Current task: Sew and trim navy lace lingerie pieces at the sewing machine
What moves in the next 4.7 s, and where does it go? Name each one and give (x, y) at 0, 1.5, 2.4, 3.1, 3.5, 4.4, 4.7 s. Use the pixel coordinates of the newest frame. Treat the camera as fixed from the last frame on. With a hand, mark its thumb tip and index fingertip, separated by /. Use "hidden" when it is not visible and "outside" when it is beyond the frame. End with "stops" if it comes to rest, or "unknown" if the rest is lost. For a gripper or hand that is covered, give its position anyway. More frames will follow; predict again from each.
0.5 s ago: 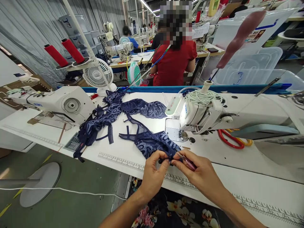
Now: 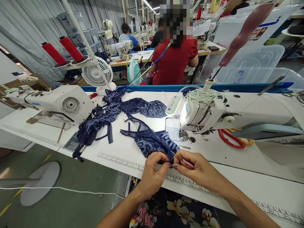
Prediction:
navy lace lingerie piece: (154, 142) (164, 141) stops
pink thread snips: (185, 161) (211, 154) (195, 154) (189, 164) (185, 160) (199, 168) (202, 168)
left hand: (167, 162)/(168, 165) (167, 153)/(166, 158) (176, 149)/(175, 158) (176, 149)/(174, 160) (176, 148)/(171, 161) (171, 166)/(180, 169) (172, 167)/(179, 172)
right hand: (174, 162)/(180, 168) (208, 155)/(210, 150) (187, 153)/(189, 153) (186, 160)/(190, 161) (183, 161)/(188, 160) (190, 163)/(189, 163) (191, 162)/(191, 162)

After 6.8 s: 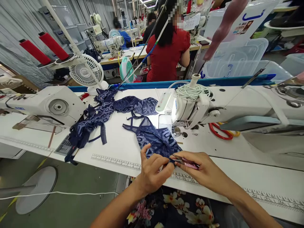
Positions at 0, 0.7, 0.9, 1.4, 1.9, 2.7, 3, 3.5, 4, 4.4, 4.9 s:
navy lace lingerie piece: (156, 139) (154, 140) (154, 141) (155, 140) (155, 142) (155, 143) (157, 143) (160, 146) stops
pink thread snips: (187, 163) (180, 156) (179, 154) (179, 156) (185, 148) (168, 157) (177, 154) (178, 156) (189, 164) (181, 171) (180, 171)
left hand: (166, 162)/(171, 166) (162, 159)/(161, 152) (161, 162)/(160, 158) (164, 158)/(165, 161) (161, 156)/(160, 161) (158, 160)/(160, 164) (163, 160)/(162, 163) (166, 160)/(164, 165) (167, 159)/(166, 159) (171, 161)/(168, 164) (170, 164)/(167, 168)
right hand: (177, 163)/(173, 163) (168, 155)/(173, 161) (169, 153)/(174, 158) (168, 156)/(175, 162) (177, 149)/(178, 155) (166, 164)/(177, 166) (166, 155)/(169, 159) (166, 158)/(173, 165) (190, 159)/(180, 167) (183, 171)/(185, 185) (184, 171)/(188, 187)

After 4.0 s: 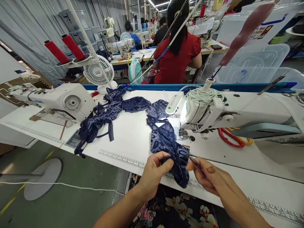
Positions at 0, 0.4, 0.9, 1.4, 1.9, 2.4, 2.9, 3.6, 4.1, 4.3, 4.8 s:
navy lace lingerie piece: (168, 147) (170, 147) (169, 147) (170, 147) (169, 148) (172, 151) (168, 153) (166, 153) stops
pink thread snips: (198, 167) (188, 173) (188, 173) (203, 176) (210, 186) (222, 162) (213, 159) (212, 184) (203, 169) stops
left hand: (175, 159)/(173, 160) (178, 162)/(175, 165) (177, 165)/(174, 169) (178, 164)/(175, 167) (180, 174)/(187, 165) (197, 166)/(195, 171) (199, 164)/(191, 167) (193, 161)/(192, 162) (194, 162)/(193, 164) stops
right hand: (198, 161)/(187, 169) (191, 173)/(192, 188) (192, 173)/(194, 190) (191, 175)/(196, 183) (193, 174)/(193, 175) (209, 163)/(209, 168) (202, 158)/(204, 165) (208, 184)/(208, 184) (204, 174)/(210, 187) (203, 172)/(209, 186) (205, 170)/(209, 186)

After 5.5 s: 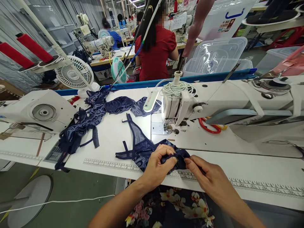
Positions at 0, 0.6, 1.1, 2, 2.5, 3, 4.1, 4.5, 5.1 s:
pink thread snips: (186, 161) (193, 157) (202, 158) (185, 163) (184, 162) (183, 162) (209, 165) (192, 154) (191, 153)
left hand: (177, 158)/(174, 162) (177, 162)/(177, 166) (178, 159)/(176, 163) (177, 159)/(178, 162) (173, 160)/(178, 161) (173, 160)/(178, 160) (175, 158)/(175, 163) (176, 160)/(174, 164) (181, 164)/(177, 169)
right hand: (187, 160)/(195, 173) (183, 154)/(187, 163) (187, 156)/(188, 151) (187, 166)/(198, 180) (185, 161)/(192, 178) (185, 163)/(198, 179) (188, 164)/(191, 162) (179, 154)/(185, 163) (181, 157)/(189, 165)

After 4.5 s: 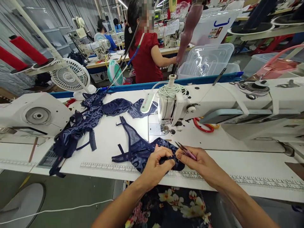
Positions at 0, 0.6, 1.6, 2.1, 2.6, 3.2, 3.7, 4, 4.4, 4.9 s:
pink thread snips: (187, 152) (186, 151) (184, 166) (184, 165) (183, 163) (201, 171) (190, 156) (190, 156) (190, 156) (188, 169)
left hand: (173, 159)/(171, 163) (177, 163)/(174, 167) (179, 161)/(175, 163) (180, 162)/(176, 163) (180, 162)/(176, 163) (179, 162)/(174, 164) (176, 165)/(173, 168) (176, 161)/(172, 162) (178, 163)/(174, 165) (176, 160)/(173, 164)
right hand: (176, 153)/(181, 161) (177, 155)/(185, 163) (186, 168)/(200, 182) (186, 167)/(203, 181) (184, 163)/(199, 178) (192, 170)/(204, 180) (179, 158)/(182, 165) (179, 157)/(181, 164) (179, 156)/(181, 163) (190, 175)/(192, 169)

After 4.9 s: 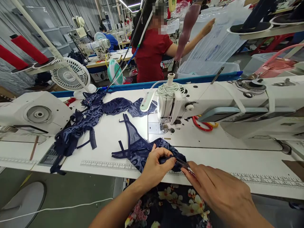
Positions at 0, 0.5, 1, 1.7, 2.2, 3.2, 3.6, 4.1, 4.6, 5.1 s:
navy lace lingerie piece: (147, 150) (147, 151) (147, 150) (146, 150) (138, 149) stops
pink thread snips: (186, 167) (183, 162) (183, 161) (196, 144) (201, 154) stops
left hand: (175, 157)/(172, 161) (175, 158)/(172, 162) (176, 158)/(174, 162) (171, 158)/(170, 158) (149, 160)/(154, 163) (150, 173)/(153, 175) (151, 168)/(152, 172) (151, 169)/(155, 169) (153, 169)/(157, 172) (157, 173)/(160, 174)
right hand: (188, 172)/(190, 166) (188, 166)/(190, 163) (193, 166)/(192, 166) (195, 146)/(201, 142) (169, 170)/(165, 170) (169, 168)/(163, 167) (168, 167)/(163, 167) (169, 170)/(165, 174) (166, 169)/(163, 172) (169, 169)/(167, 171)

